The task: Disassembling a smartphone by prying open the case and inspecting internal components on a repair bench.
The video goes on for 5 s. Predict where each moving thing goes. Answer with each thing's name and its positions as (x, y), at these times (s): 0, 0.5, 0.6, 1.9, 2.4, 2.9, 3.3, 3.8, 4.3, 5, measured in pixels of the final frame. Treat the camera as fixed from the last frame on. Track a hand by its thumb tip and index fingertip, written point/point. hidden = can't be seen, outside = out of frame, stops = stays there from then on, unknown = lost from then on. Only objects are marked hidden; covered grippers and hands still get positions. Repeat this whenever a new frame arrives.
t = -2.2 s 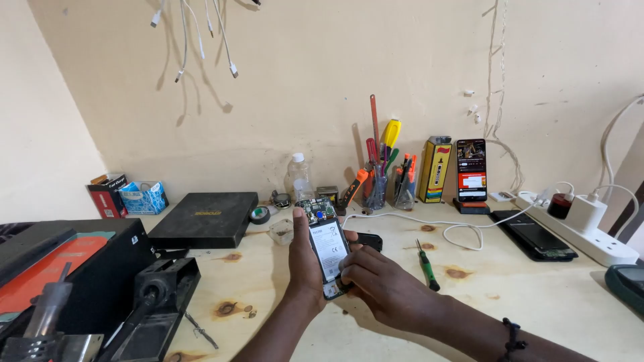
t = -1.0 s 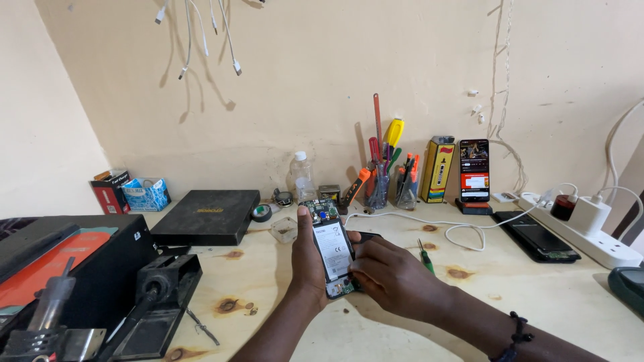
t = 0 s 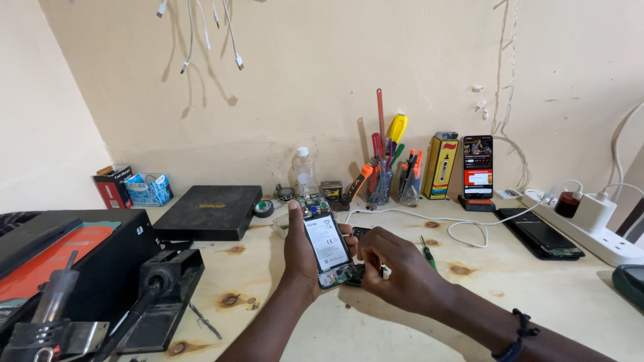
opened smartphone with exposed battery: (325, 241) (310, 234) (313, 238) (309, 233) (313, 231) (302, 236) (297, 234) (279, 241) (290, 235) (270, 241)
orange plastic sheet: (54, 259) (54, 259) (54, 259) (44, 257) (32, 225) (338, 172) (368, 228) (343, 236) (347, 238) (323, 229)
left hand: (291, 203)/(335, 213) (278, 197)/(324, 208) (282, 199)/(327, 212) (249, 213)/(260, 212) (234, 206)/(245, 207) (293, 209)/(305, 210) (285, 210)/(294, 202) (265, 216)/(272, 209) (293, 219)/(283, 204) (263, 218)/(269, 216)
right hand: (367, 268)/(366, 263) (401, 236)/(394, 236) (413, 239)/(401, 238) (105, 232)/(84, 234) (102, 207)/(83, 208) (331, 201)/(338, 182) (358, 253)/(359, 235) (322, 267)/(324, 259) (327, 263)/(324, 256) (321, 239)/(335, 237)

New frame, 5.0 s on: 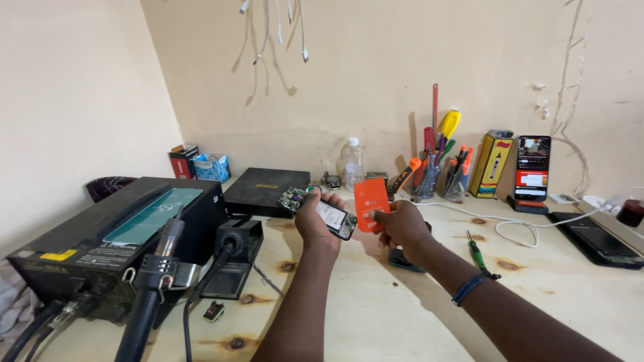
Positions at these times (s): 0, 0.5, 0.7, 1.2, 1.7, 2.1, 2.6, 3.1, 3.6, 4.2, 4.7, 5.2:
opened smartphone with exposed battery: (322, 212) (312, 206) (325, 207) (355, 210) (333, 209) (330, 203) (335, 193) (331, 211) (358, 227) (399, 241) (393, 244) (395, 249)
orange plastic sheet: (371, 204) (368, 210) (366, 213) (362, 222) stops
black privacy glass backing sheet: (103, 213) (103, 213) (103, 213) (56, 178) (394, 196) (408, 207) (427, 178) (428, 180) (461, 177) (458, 183) (432, 192) (395, 216)
left hand: (318, 192)/(322, 190) (339, 191)/(343, 198) (342, 190)/(346, 195) (345, 189)/(355, 190) (320, 196)/(328, 191) (333, 198)/(331, 196) (342, 194)/(336, 187) (337, 199)/(335, 194) (388, 220)/(344, 212) (414, 235)/(386, 229) (398, 229)/(378, 233) (392, 227)/(377, 238)
right hand: (370, 212)/(380, 213) (212, 165)/(203, 165) (90, 182)/(104, 183) (75, 170)/(33, 145) (390, 198)/(421, 166) (398, 209)/(419, 190) (413, 186)/(413, 185) (402, 206)/(399, 191) (440, 207)/(442, 193) (440, 211)/(441, 201) (428, 210)/(430, 204) (429, 213)/(423, 210)

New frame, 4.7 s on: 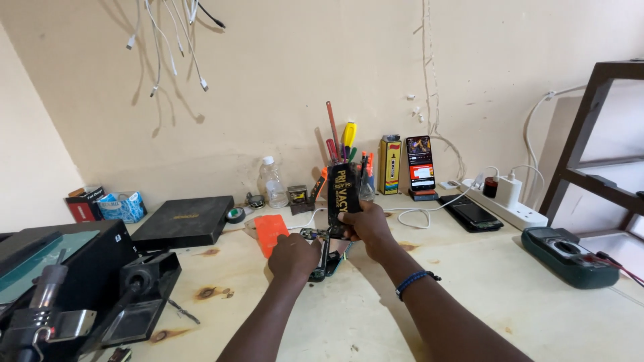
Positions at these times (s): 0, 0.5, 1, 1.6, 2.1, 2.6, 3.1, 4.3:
black privacy glass backing sheet: (344, 199) (317, 227) (304, 214) (261, 211) stops
left hand: (316, 238)/(301, 246) (312, 237)/(301, 251) (298, 222)/(306, 224) (259, 215)/(270, 229) (256, 212)/(267, 229) (257, 213)/(268, 224) (258, 214)/(267, 231) (258, 215)/(268, 232)
right hand: (340, 216)/(343, 210) (343, 219)/(339, 217) (333, 221)/(330, 220) (372, 174)/(372, 175) (379, 153)/(366, 156) (373, 149)/(368, 150) (352, 171)/(362, 171) (372, 174)/(370, 170)

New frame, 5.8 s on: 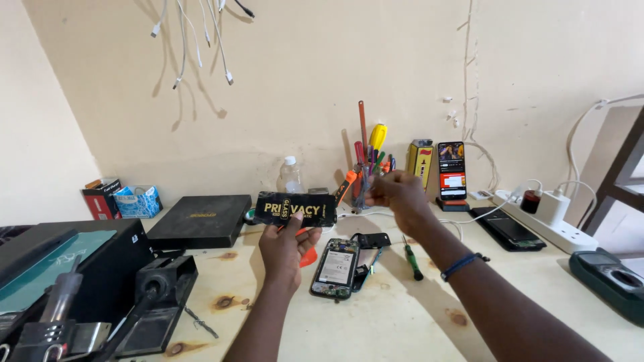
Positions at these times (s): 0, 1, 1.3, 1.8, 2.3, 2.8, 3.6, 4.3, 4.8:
black privacy glass backing sheet: (295, 210) (255, 223) (243, 217) (247, 213) (241, 210) (277, 212) (246, 207) (258, 212) (255, 221)
small metal scissors: (366, 191) (291, 294) (302, 256) (288, 284) (290, 298) (292, 291) (291, 286) (311, 247) (311, 247)
left hand: (298, 218)/(295, 220) (253, 222)/(275, 230) (238, 217)/(265, 223) (244, 207)/(279, 235) (238, 214)/(270, 222) (268, 208)/(302, 240) (241, 207)/(266, 226) (260, 210)/(276, 221) (295, 217)/(295, 226)
right hand: (372, 180)/(378, 186) (300, 296)/(292, 290) (323, 259)/(318, 255) (302, 298)/(288, 278) (309, 271)/(296, 253) (308, 267)/(306, 264) (293, 293)/(290, 269) (313, 262)/(306, 233) (312, 263)/(306, 232)

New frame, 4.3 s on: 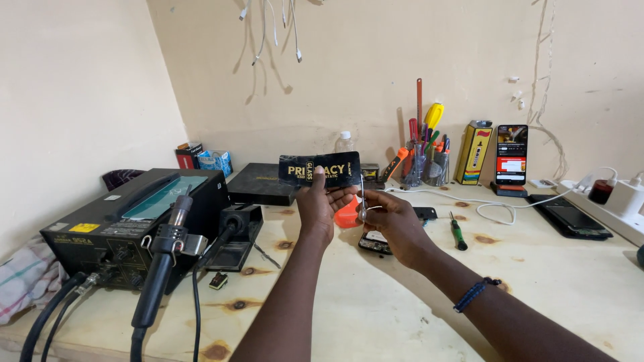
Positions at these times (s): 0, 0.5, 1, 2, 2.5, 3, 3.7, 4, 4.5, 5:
opened smartphone with exposed battery: (376, 239) (376, 239) (376, 239) (376, 239) (376, 239) (376, 239) (376, 239) (376, 239) (391, 224) (391, 223)
black privacy glass backing sheet: (319, 170) (316, 176) (315, 177) (283, 179) (300, 175) (307, 179) (329, 171) (369, 183) (421, 179) (408, 188)
small metal scissors: (362, 203) (362, 203) (362, 204) (332, 197) (477, 200) (501, 220) (506, 231) (512, 233) (523, 235) (523, 235)
left hand: (321, 167)/(333, 180) (351, 176)/(350, 184) (350, 177)/(350, 184) (315, 174)/(313, 181) (329, 177)/(325, 177) (340, 182)/(337, 190) (360, 183)/(356, 199) (390, 208)/(383, 209) (394, 221)/(362, 226) (399, 229)/(365, 228)
right hand: (364, 216)/(359, 191) (362, 216)/(359, 191) (364, 215)/(357, 189) (337, 203)/(328, 186) (494, 203)/(472, 197) (513, 217)/(499, 216) (521, 223)/(516, 230) (412, 212)/(408, 190) (422, 215)/(422, 199) (409, 229)/(404, 219)

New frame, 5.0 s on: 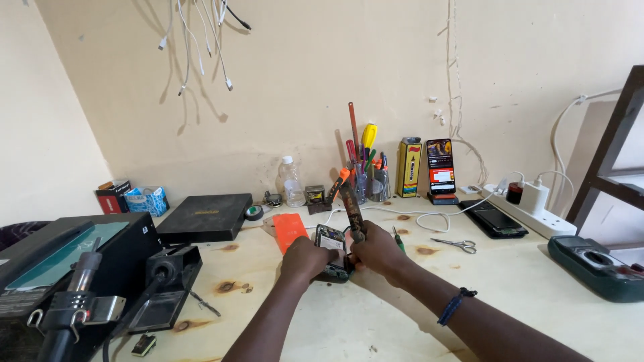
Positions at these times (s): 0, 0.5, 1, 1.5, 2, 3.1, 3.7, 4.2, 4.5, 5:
opened smartphone with exposed battery: (331, 251) (319, 226) (330, 238) (326, 246) (320, 252) (335, 241) (337, 241) (339, 242) (342, 245) (344, 250)
black privacy glass backing sheet: (352, 208) (364, 206) (369, 194) (376, 192) (381, 180) (378, 187) (388, 179) (390, 178) (385, 180) (379, 183)
left hand: (346, 252)/(314, 254) (334, 217)/(311, 216) (308, 219)/(310, 222) (307, 221)/(313, 226) (320, 222)/(343, 237) (333, 211)/(355, 222) (331, 207)/(359, 224) (333, 207)/(364, 226) (333, 211)/(362, 229) (340, 215)/(365, 230)
right hand: (357, 249)/(352, 239) (346, 235)/(346, 230) (356, 229)/(359, 222) (358, 229)/(362, 219) (360, 210)/(359, 203) (364, 213)/(365, 221) (361, 211)/(362, 210) (365, 213)/(366, 209) (367, 217)/(368, 211) (366, 224)/(368, 216)

